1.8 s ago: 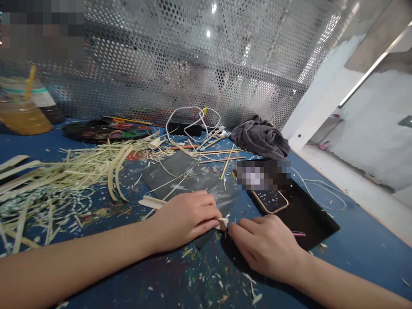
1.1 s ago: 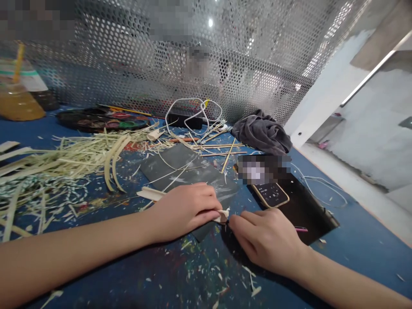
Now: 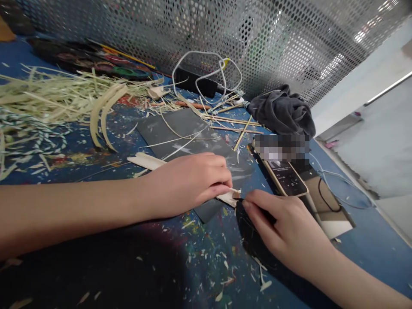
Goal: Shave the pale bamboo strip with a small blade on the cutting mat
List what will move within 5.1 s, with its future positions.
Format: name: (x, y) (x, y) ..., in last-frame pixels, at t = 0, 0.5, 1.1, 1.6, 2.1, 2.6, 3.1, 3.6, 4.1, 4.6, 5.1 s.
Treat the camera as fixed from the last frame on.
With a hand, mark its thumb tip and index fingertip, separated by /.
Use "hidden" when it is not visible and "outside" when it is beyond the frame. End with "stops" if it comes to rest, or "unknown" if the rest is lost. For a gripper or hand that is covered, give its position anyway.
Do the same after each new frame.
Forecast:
pale bamboo strip: (149, 161) (149, 162) (148, 162) (148, 161) (147, 159) (145, 158) (145, 159) (144, 159) (142, 160) (142, 161) (138, 169)
small craft blade with pink handle: (240, 199) (241, 198) (239, 200) (239, 196) (237, 196) (236, 195) (233, 196) (234, 194) (232, 196) (237, 195) (241, 187)
right hand: (248, 205)/(253, 222) (250, 204)/(251, 219) (246, 201)/(255, 221) (245, 200)/(258, 218) (248, 202)/(248, 215) (243, 200)/(244, 210) (239, 206)/(242, 214) (242, 200)/(242, 211) (240, 203)/(243, 214) (244, 199)/(245, 211) (246, 191)/(249, 205)

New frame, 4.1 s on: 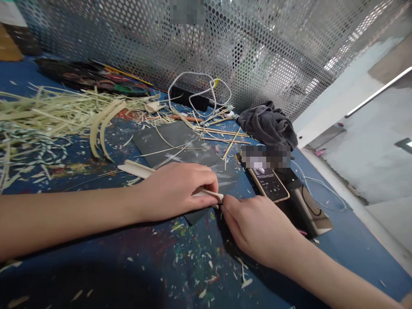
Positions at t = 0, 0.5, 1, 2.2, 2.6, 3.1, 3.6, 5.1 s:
pale bamboo strip: (138, 170) (138, 171) (134, 178) stops
small craft blade with pink handle: (220, 203) (224, 201) (228, 194) (228, 197) stops
right hand: (226, 209)/(230, 219) (230, 204)/(232, 216) (232, 197)/(236, 211) (232, 200)/(238, 214) (232, 201)/(239, 217) (232, 200)/(237, 216) stops

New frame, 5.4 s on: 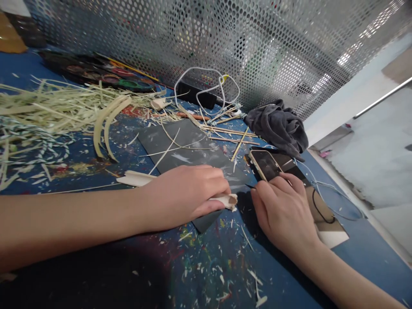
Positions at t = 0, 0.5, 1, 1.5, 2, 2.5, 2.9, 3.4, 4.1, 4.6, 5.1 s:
pale bamboo strip: (138, 179) (139, 179) (139, 179) (139, 179) (141, 176) (146, 171) stops
small craft blade with pink handle: (250, 187) (244, 202) (239, 202) (235, 201) (235, 207) (241, 197) (239, 195) (239, 196) (236, 199) (242, 196) (240, 195)
right hand: (254, 189)/(258, 204) (249, 200)/(251, 216) (245, 202)/(250, 220) (240, 204)/(246, 213) (242, 211)/(253, 227) (247, 199)/(249, 213) (242, 198)/(246, 209) (245, 198)/(248, 212) (240, 205)/(250, 217) (248, 197)/(253, 211) (244, 198)/(249, 210)

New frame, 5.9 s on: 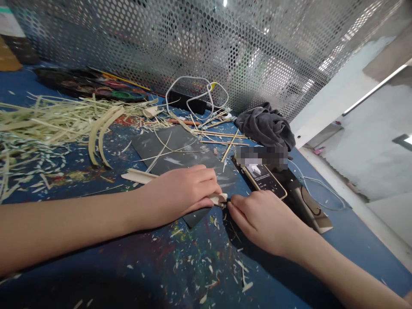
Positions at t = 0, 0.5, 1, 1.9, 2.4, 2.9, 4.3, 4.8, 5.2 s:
small craft blade with pink handle: (227, 202) (225, 206) (229, 196) (225, 206) (224, 210) (224, 203) (221, 208) (221, 214) (219, 213)
left hand: (217, 202)/(218, 201) (215, 200)/(218, 196) (215, 200)/(218, 197) (215, 199)/(219, 196) (215, 200)/(219, 196) (215, 199)/(219, 196) (211, 213)/(215, 209) (224, 219)/(210, 215) (220, 215)/(211, 211)
right hand: (230, 205)/(240, 219) (233, 206)/(236, 218) (236, 198)/(238, 211) (232, 206)/(235, 219) (227, 215)/(232, 225) (232, 203)/(234, 215) (223, 211)/(231, 226) (220, 215)/(230, 228) (219, 214)/(228, 225)

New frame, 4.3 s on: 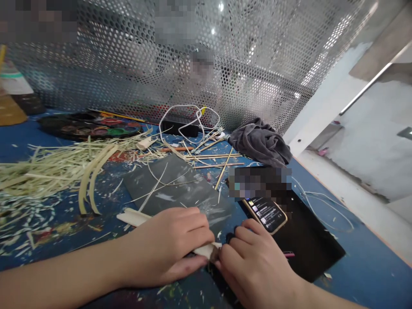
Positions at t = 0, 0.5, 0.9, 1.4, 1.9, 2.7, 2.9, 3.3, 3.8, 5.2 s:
pale bamboo strip: (136, 219) (134, 221) (133, 222) (137, 219) (136, 218) (128, 227) (126, 228) stops
small craft blade with pink handle: (217, 249) (218, 256) (216, 255) (217, 253) (218, 251) (216, 257) stops
left hand: (206, 258)/(210, 251) (218, 269)/(206, 260) (215, 262)/(206, 255) (213, 259)/(212, 252) (212, 247)/(211, 248) (217, 261)/(204, 258) (219, 266)/(202, 260) (215, 261)/(202, 259) (212, 262)/(199, 262) (218, 272)/(196, 265)
right hand: (219, 254)/(229, 271) (216, 257)/(228, 274) (216, 256)/(227, 270) (217, 257)/(225, 269) (221, 247)/(225, 264) (222, 263)/(224, 279) (223, 268)/(225, 282) (223, 265)/(226, 283) (225, 265)/(225, 286) (228, 270)/(228, 285)

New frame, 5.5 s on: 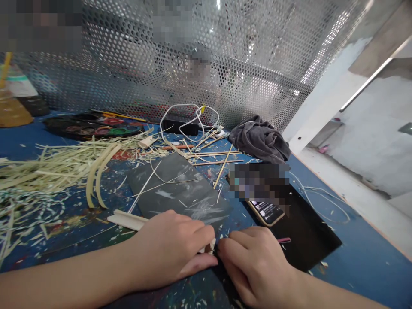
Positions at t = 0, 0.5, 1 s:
small craft blade with pink handle: (217, 247) (233, 247) (221, 241)
right hand: (229, 255)/(228, 272) (240, 250)/(231, 262) (228, 242)/(231, 256)

